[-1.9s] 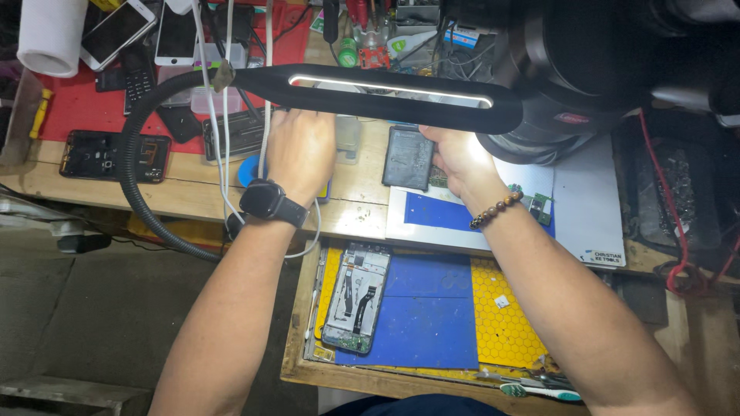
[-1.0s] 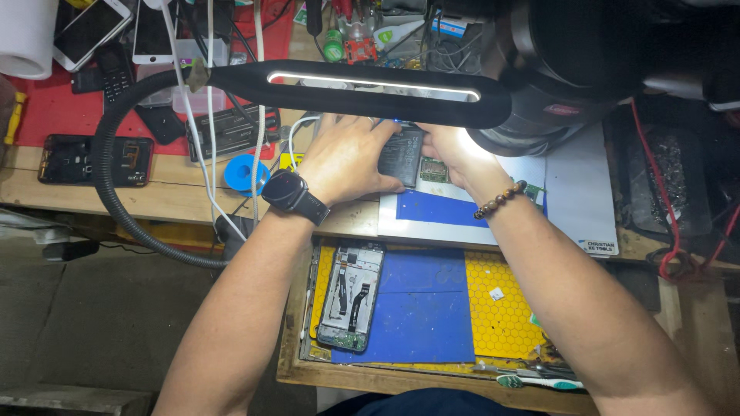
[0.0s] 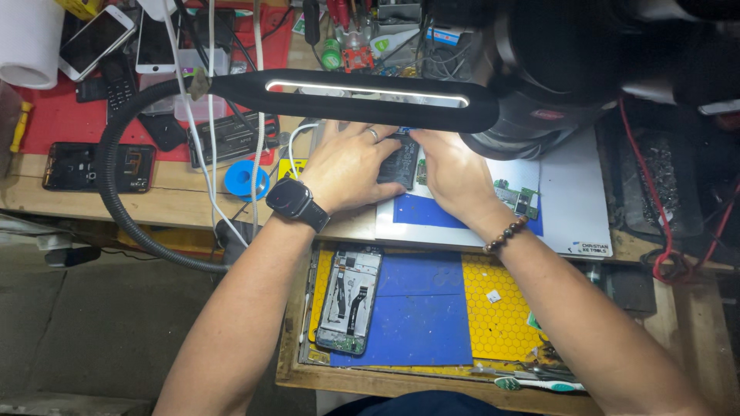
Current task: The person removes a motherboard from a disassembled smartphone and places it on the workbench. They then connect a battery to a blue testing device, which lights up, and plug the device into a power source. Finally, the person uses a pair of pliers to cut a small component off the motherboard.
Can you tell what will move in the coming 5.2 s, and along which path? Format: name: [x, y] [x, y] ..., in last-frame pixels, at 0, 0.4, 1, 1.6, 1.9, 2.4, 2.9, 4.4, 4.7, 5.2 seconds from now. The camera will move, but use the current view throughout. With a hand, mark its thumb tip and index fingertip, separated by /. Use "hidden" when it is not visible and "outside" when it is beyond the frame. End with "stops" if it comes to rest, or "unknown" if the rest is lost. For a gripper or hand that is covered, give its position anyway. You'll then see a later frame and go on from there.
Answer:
green motherboard with silver shields: [425, 171] [425, 171] [425, 171] [425, 171] [425, 171] [457, 182] [455, 194] [444, 187] [445, 186] [450, 176]
small blue battery tester: [402, 131] [402, 131] [419, 123] [419, 123] [419, 123] [419, 123] [419, 123] hidden hidden hidden
left hand: [397, 194]/[396, 148] [400, 192]/[396, 147] [404, 193]/[403, 149] [416, 258]/[415, 239] [419, 271]/[418, 249] [427, 237]/[427, 222] [464, 165]/[465, 149] [467, 168]/[465, 162] [465, 172]/[465, 163] [467, 171]/[473, 156]
right hand: [429, 151]/[415, 133] [430, 156]/[419, 138] [501, 252]/[496, 235] [511, 257]/[514, 242] [473, 197]/[479, 167] [494, 178]/[501, 156] [497, 172]/[499, 170] [508, 175]/[511, 164] [518, 181]/[526, 171] [677, 15]/outside

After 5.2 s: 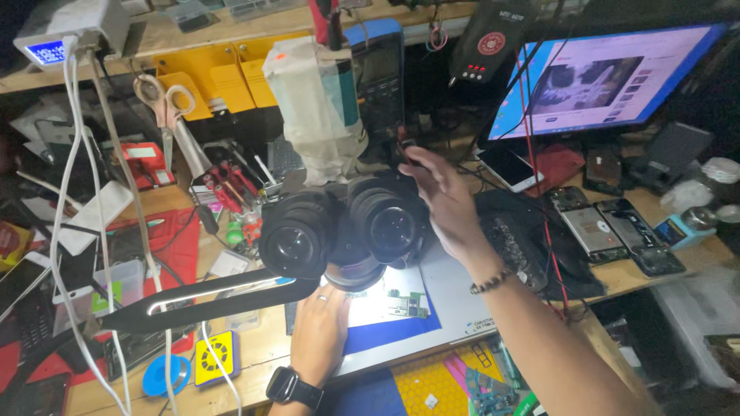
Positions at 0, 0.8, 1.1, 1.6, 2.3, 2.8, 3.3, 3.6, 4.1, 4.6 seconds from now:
left hand: [348, 302]/[348, 289] [344, 302]/[344, 279] [343, 301]/[343, 277] stops
right hand: [418, 175]/[414, 156] [395, 162]/[385, 166] [394, 162]/[380, 167] [399, 166]/[384, 159] [387, 189]/[382, 157] [387, 188]/[381, 158] [407, 197]/[402, 177] [406, 198]/[401, 176] [405, 198]/[401, 175] [440, 248]/[444, 216]

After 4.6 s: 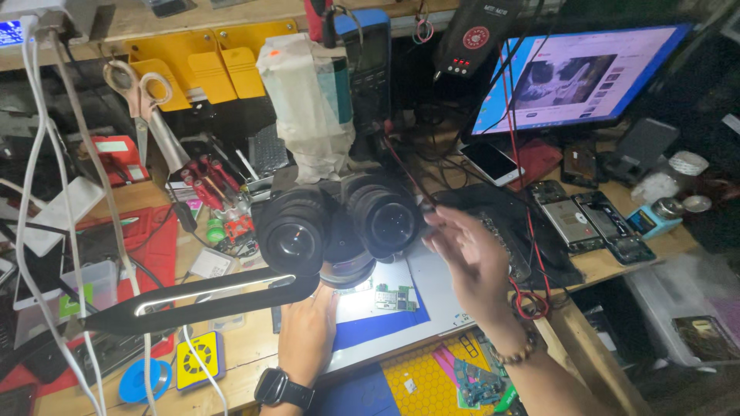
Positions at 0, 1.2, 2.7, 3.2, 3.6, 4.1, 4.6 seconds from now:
green motherboard with silver shields: [354, 290] [354, 288] [342, 295] [343, 318] [350, 333] stops
green motherboard with black chip: [395, 298] [395, 298] [394, 301] [375, 293] [354, 294] [346, 294] [346, 293]
left hand: [335, 297]/[334, 270] [338, 302]/[335, 279] [328, 314]/[323, 298] [330, 339]/[322, 324] [332, 354]/[324, 347] stops
right hand: [435, 242]/[438, 210] [443, 377]/[445, 355] [404, 317]/[403, 289] [387, 306]/[386, 282] [366, 303]/[369, 285] [357, 301]/[361, 287] [357, 301]/[360, 287]

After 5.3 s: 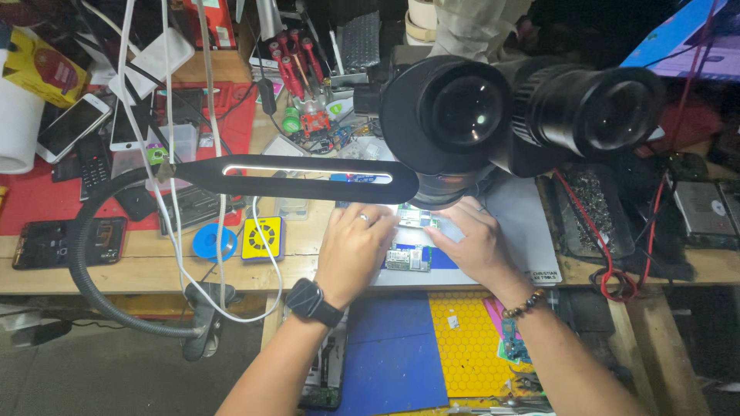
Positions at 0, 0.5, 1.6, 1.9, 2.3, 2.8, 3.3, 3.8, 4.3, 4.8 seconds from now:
green motherboard with black chip: [416, 217] [411, 229] [381, 265] [385, 284] [386, 287] [390, 289] [395, 304] [376, 311] [357, 308] [357, 309]
green-handled cutting pliers: [547, 383] [547, 383] [545, 376] [540, 378] [519, 364] [529, 371] [545, 372] [465, 342] [410, 340] [409, 335]
left hand: [395, 234]/[396, 219] [414, 241]/[409, 222] [372, 266]/[374, 255] [378, 284]/[374, 267] [384, 295]/[372, 271] [388, 300]/[380, 278] [394, 321]/[376, 281] [378, 322]/[358, 298] [360, 318]/[343, 301] [359, 316]/[349, 295]
right hand: [428, 227]/[436, 214] [443, 260]/[439, 233] [550, 393]/[552, 376] [544, 390]/[552, 376] [525, 381]/[527, 370] [532, 347]/[542, 343] [547, 389]/[543, 373] [501, 357]/[469, 349] [419, 358]/[415, 312] [420, 356]/[416, 312]

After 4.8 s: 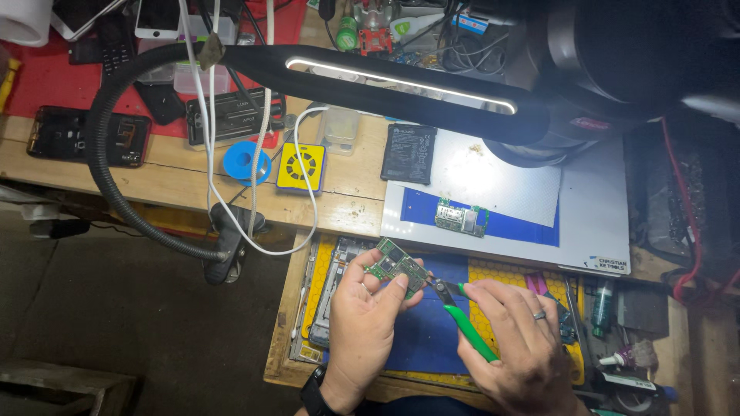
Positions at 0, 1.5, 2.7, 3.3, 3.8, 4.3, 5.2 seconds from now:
green motherboard with black chip: [399, 268] [411, 265] [419, 274] [432, 278] [450, 288] [441, 287] [437, 286]
green-handled cutting pliers: [460, 310] [476, 306] [480, 314] [496, 326] [527, 334] [502, 333] [496, 331]
left hand: [402, 276]/[391, 250] [413, 273]/[405, 250] [421, 281]/[425, 274] [435, 285]/[439, 285] [450, 293]/[459, 288] [446, 290]/[454, 285] [441, 289]/[451, 285]
right hand: [463, 332]/[473, 286] [472, 326]/[480, 283] [488, 334]/[480, 302] [497, 342]/[490, 305] [523, 346]/[522, 303] [505, 351]/[506, 304] [489, 346]/[490, 311]

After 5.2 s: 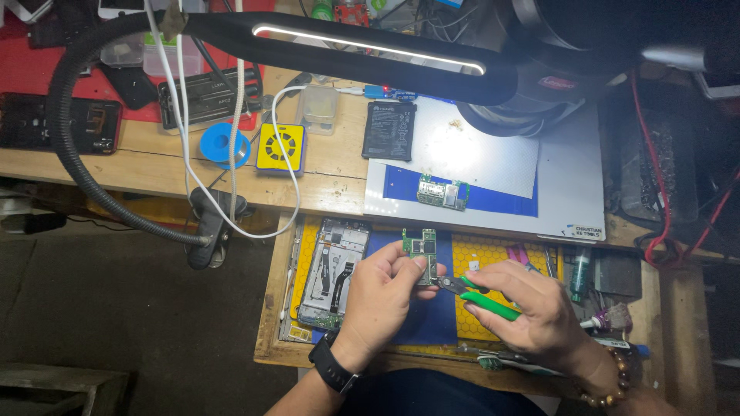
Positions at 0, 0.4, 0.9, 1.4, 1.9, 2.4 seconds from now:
right hand: [472, 309]/[472, 276] [478, 310]/[468, 285] [480, 307]/[465, 290] [485, 305]/[467, 303] [481, 318]/[471, 284] [482, 328]/[486, 282]

